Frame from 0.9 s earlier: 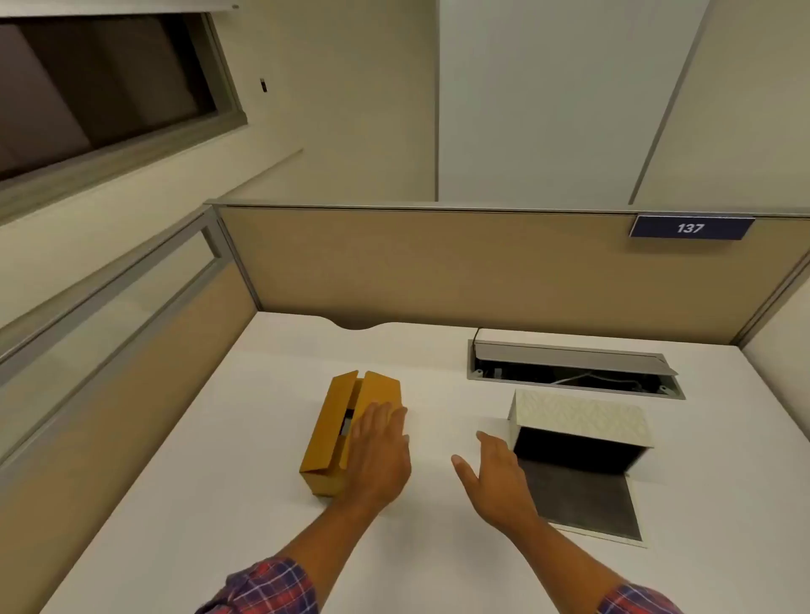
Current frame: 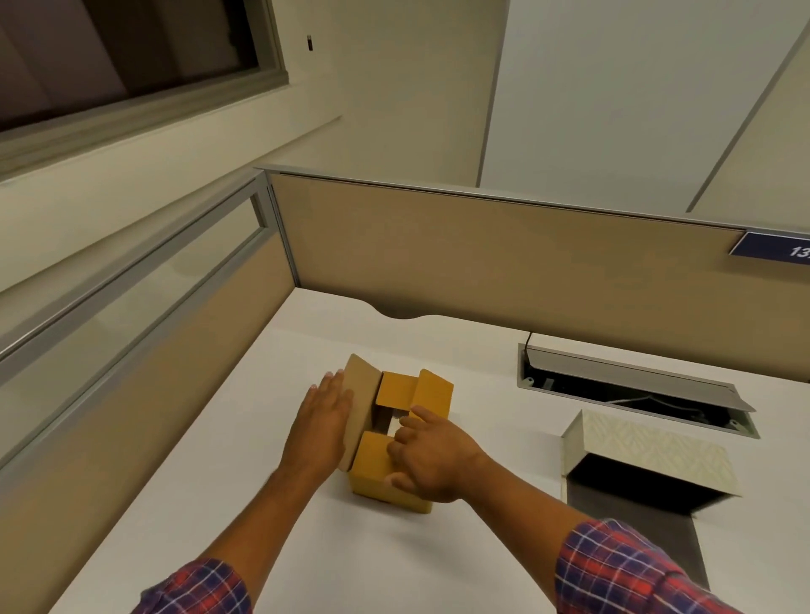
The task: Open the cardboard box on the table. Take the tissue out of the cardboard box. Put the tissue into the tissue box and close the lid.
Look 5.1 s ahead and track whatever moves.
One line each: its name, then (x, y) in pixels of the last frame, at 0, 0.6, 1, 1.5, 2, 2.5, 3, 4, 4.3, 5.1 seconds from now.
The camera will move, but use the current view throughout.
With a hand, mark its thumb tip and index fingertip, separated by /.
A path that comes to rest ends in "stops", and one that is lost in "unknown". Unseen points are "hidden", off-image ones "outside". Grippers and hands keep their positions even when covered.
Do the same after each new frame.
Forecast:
stack of white tissues: (395, 425) (395, 425) (395, 425) (395, 425) (395, 425) (411, 430) (419, 436) (404, 425) (437, 421) (669, 523)
left hand: (338, 449)/(345, 402) (357, 408)/(355, 424) (358, 495)/(359, 408) (364, 493)/(358, 404) (395, 445)/(379, 387) (431, 448)/(398, 440) (445, 458)/(404, 444) (415, 416)/(410, 420) (426, 402)/(430, 401) (582, 456)/(583, 453)
right hand: (390, 474)/(403, 447) (408, 440)/(415, 429) (421, 459)/(429, 436) (421, 415)/(439, 374) (427, 413)/(440, 378) (446, 461)/(475, 416) (449, 474)/(478, 424) (456, 447)/(496, 409) (453, 458)/(495, 408) (728, 572)/(726, 541)

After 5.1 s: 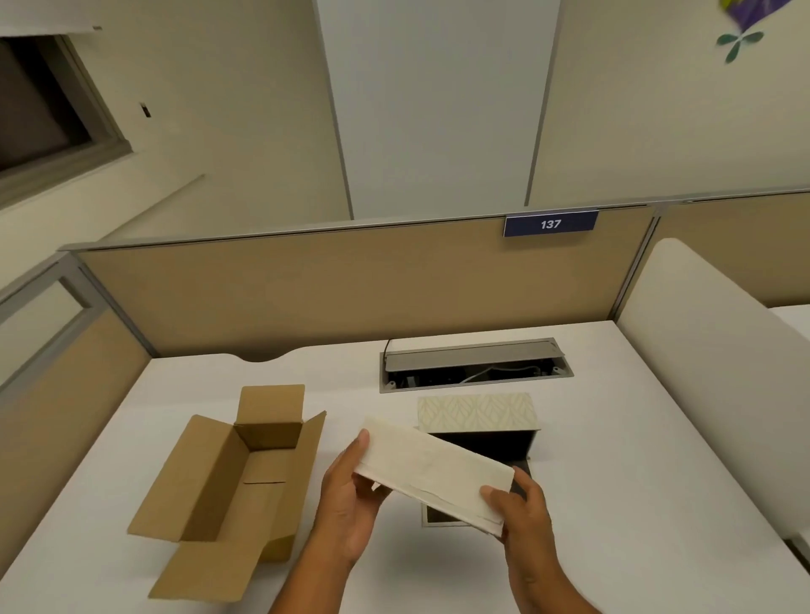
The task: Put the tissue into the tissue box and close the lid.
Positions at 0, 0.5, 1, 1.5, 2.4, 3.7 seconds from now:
stack of white tissues: (434, 473) (482, 484) (482, 462) (479, 462) (485, 464) hidden
cream patterned tissue box: (478, 424) (478, 424) (478, 424) (478, 424) (481, 440) (485, 481)
left hand: (372, 441)/(381, 437) (437, 476)/(440, 482) (447, 450)/(441, 460) (443, 449)/(434, 460) (428, 442)/(429, 433) (438, 494)/(424, 489)
right hand: (481, 496)/(503, 471) (532, 471)/(530, 468) (528, 445)/(533, 448) (521, 439)/(540, 443) (537, 440)/(538, 437) (545, 496)/(551, 521)

